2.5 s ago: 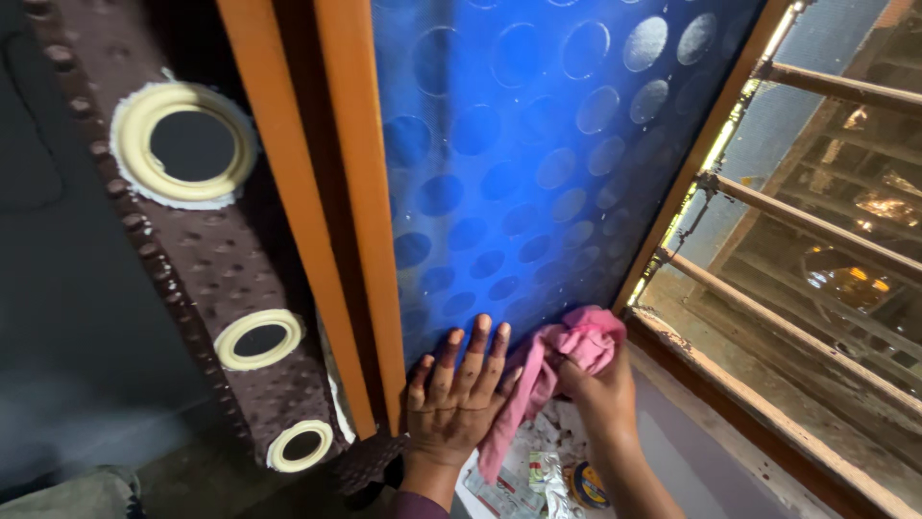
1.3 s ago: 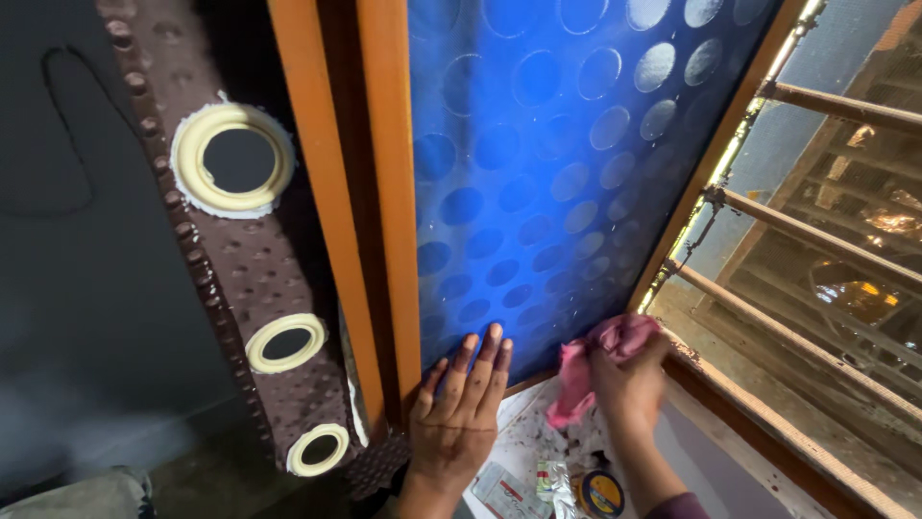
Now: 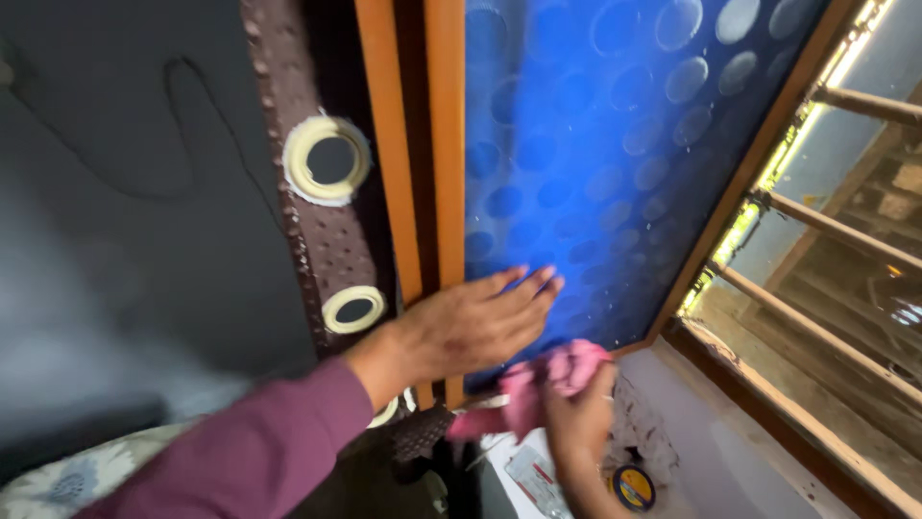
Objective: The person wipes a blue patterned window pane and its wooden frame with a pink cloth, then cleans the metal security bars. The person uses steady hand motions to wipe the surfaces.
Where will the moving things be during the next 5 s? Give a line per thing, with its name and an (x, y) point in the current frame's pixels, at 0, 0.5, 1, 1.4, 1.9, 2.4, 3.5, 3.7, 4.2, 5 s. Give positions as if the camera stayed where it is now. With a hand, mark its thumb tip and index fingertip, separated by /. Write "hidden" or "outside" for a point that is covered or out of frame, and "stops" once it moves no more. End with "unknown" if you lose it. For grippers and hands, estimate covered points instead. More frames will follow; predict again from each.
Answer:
pink cloth: (542, 381) (498, 403) (477, 397) (479, 389) (483, 389) (522, 387) (544, 376) (582, 365) (544, 372) (571, 342)
left hand: (521, 323)/(540, 302) (527, 307)/(558, 275) (528, 308)/(554, 274) (532, 311)/(549, 284) (532, 309)/(544, 285) (534, 319)/(554, 294) (530, 321)/(580, 281) (535, 312)/(575, 282) (547, 326)/(584, 291) (547, 333)/(573, 300)
right hand: (548, 369)/(588, 349) (506, 394)/(540, 375) (481, 389)/(527, 356) (471, 387)/(505, 355) (472, 394)/(500, 365) (513, 385)/(543, 358) (541, 371)/(564, 347) (585, 358)/(614, 337) (548, 372)/(579, 343) (553, 343)/(585, 313)

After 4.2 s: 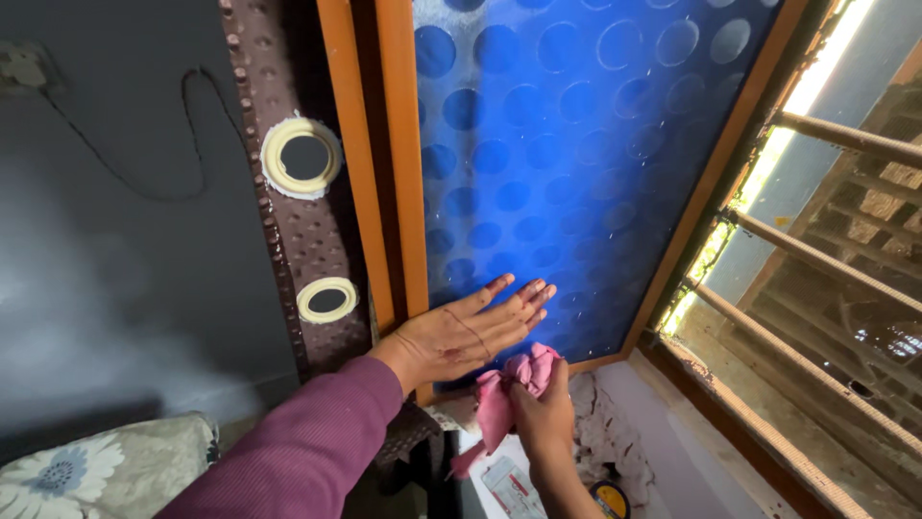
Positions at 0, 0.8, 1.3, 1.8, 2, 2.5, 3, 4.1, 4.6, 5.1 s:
pink cloth: (513, 383) (533, 353) (499, 378) (498, 383) (471, 416) (493, 402) (567, 287) (432, 244) (425, 50) outside
left hand: (506, 335)/(542, 302) (507, 341)/(532, 311) (509, 343)/(527, 318) (508, 342)/(524, 319) (505, 342)/(520, 323) (501, 343)/(518, 323) (498, 344)/(517, 327) (374, 59)/outside (341, 44)/outside (346, 64)/(349, 30)
right hand: (517, 383)/(548, 356) (516, 353)/(547, 326) (496, 380)/(519, 337) (499, 386)/(519, 343) (472, 412)/(494, 363) (497, 385)/(513, 349) (565, 296)/(585, 252) (422, 266)/(438, 211) (388, 90)/(427, 34) outside

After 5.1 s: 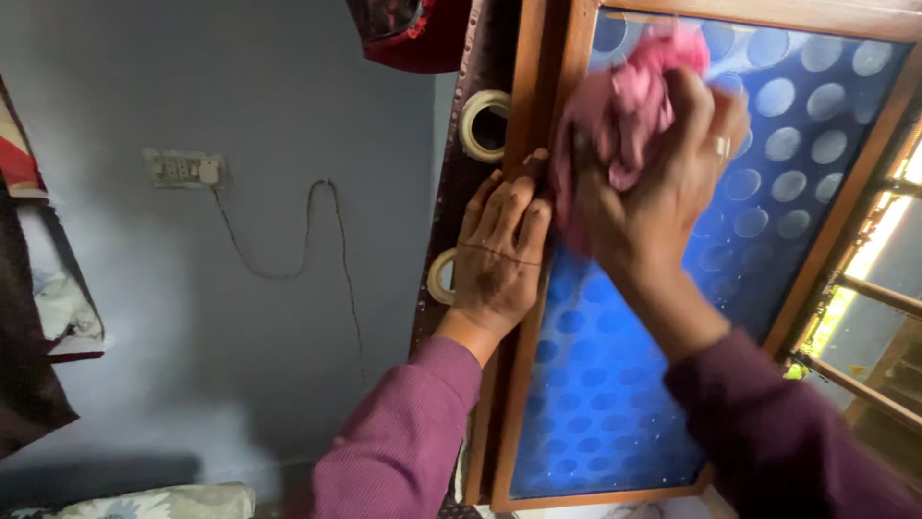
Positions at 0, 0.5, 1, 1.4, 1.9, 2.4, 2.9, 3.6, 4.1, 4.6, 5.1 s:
pink cloth: (622, 112) (593, 165) (635, 195) (584, 40) (608, 91) (621, 41) (596, 59) (578, 184) (595, 91) (590, 229) (575, 125)
left hand: (535, 224)/(543, 204) (590, 225)/(574, 177) (628, 189)/(606, 129) (580, 46)/outside (629, 149)/(607, 73) (634, 82)/outside (626, 105)/(608, 28) (587, 258)/(588, 192) (624, 150)/(618, 86) (593, 290)/(595, 235) (608, 184)/(602, 121)
right hand: (589, 143)/(658, 90) (556, 223)/(570, 189) (705, 90)/(688, 28) (623, 109)/(641, 8) (678, 60)/(661, 3) (656, 63)/outside (642, 94)/outside (599, 192)/(591, 108) (633, 156)/(637, 79) (618, 176)/(614, 112) (612, 176)/(617, 93)

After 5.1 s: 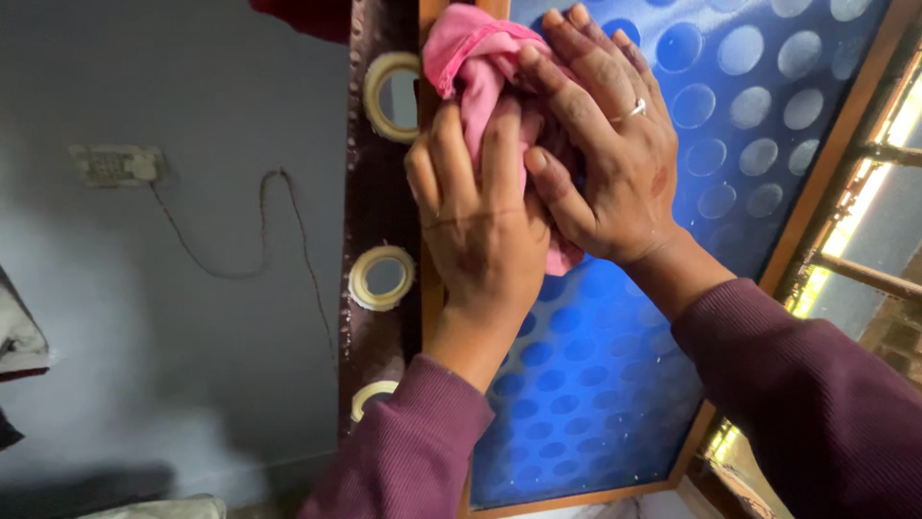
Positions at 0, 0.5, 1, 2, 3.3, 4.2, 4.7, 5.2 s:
pink cloth: (487, 95) (529, 182) (512, 157) (489, 315) (502, 341) (503, 290) (566, 259) (578, 266)
left hand: (533, 162)/(513, 89) (529, 250)/(526, 188) (521, 230)/(517, 165) (511, 361)/(495, 325) (509, 389)/(489, 337) (478, 330)/(481, 297) (497, 271)/(499, 232) (503, 273)/(507, 232)
right hand: (529, 153)/(529, 54) (541, 172)/(541, 93) (547, 175)/(522, 97) (525, 338)/(514, 287) (520, 410)/(540, 362) (483, 363)/(510, 311) (555, 299)/(581, 264) (543, 322)/(580, 275)

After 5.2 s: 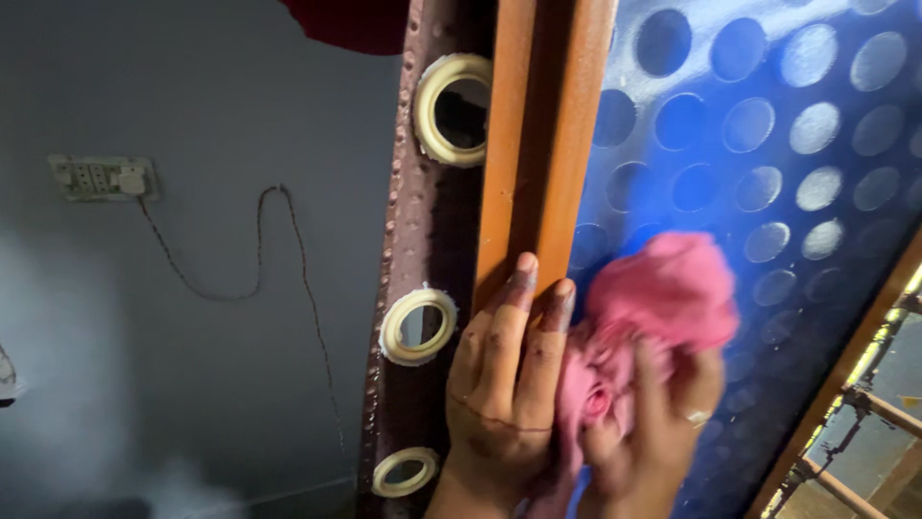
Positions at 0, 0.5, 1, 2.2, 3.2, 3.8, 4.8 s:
pink cloth: (645, 326) (706, 303) (762, 344) (678, 372) (761, 312) (784, 205) outside
left hand: (547, 335)/(556, 281) (536, 330)/(555, 283) (535, 335)/(553, 292) (540, 342)/(552, 298) (548, 353)/(561, 302) (572, 193)/(590, 106) (694, 40)/outside
right hand: (596, 399)/(647, 338) (631, 341)/(730, 299) (726, 374)/(783, 336) (669, 396)/(708, 354) (723, 352)/(746, 319) (746, 227)/(812, 188) (807, 27)/outside

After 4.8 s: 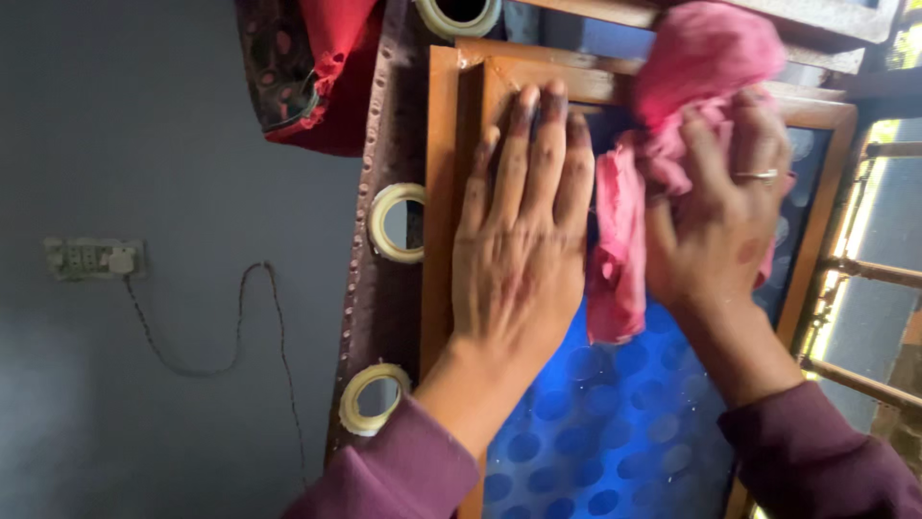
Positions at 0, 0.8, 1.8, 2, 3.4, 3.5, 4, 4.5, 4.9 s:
pink cloth: (683, 133) (899, 313) hidden outside outside outside outside outside hidden
left hand: (576, 197)/(574, 112) (728, 197)/(715, 84) outside outside outside outside outside outside outside
right hand: (658, 178)/(688, 125) (903, 364)/(908, 310) outside outside outside outside outside outside outside

